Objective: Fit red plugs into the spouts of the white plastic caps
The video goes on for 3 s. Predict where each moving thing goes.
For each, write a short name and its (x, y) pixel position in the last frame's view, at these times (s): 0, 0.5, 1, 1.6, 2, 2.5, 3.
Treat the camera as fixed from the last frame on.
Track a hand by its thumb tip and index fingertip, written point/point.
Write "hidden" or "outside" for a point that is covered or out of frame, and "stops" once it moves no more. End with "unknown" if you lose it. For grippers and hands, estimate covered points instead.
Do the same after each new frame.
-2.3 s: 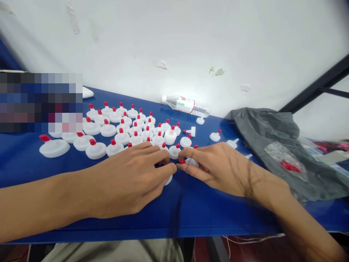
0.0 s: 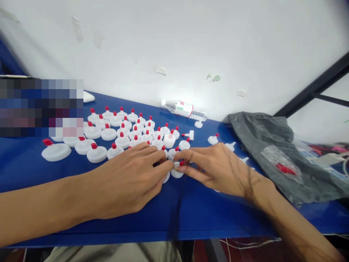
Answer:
white cap with red plug: (177, 170) (179, 169) (176, 166) (172, 164) stops
white spouted cap without plug: hidden (218, 184) (218, 184) (218, 184) (218, 184) (211, 176) (193, 159)
left hand: (163, 174)/(169, 174) (166, 178)/(180, 169) (173, 203)/(182, 185) (170, 189)/(175, 182) (168, 190)/(172, 184) (167, 190)/(171, 184) (163, 189)/(194, 179)
right hand: (179, 168)/(177, 161) (198, 139)/(198, 132) (195, 140)/(195, 140) (207, 175)/(201, 166) (230, 194)/(211, 173) (212, 178)/(205, 176) (199, 155)/(199, 152)

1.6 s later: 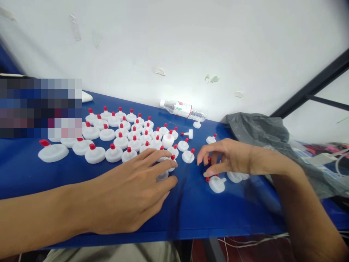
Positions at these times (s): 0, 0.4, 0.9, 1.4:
white spouted cap without plug: (217, 185) (217, 185) (209, 176) (191, 160)
left hand: (168, 190)/(174, 182) (166, 190)/(170, 184) (166, 191)/(169, 185) (162, 190)/(192, 180)
right hand: (205, 176)/(200, 166) (228, 194)/(209, 174) (210, 178)/(204, 176) (197, 156)/(198, 153)

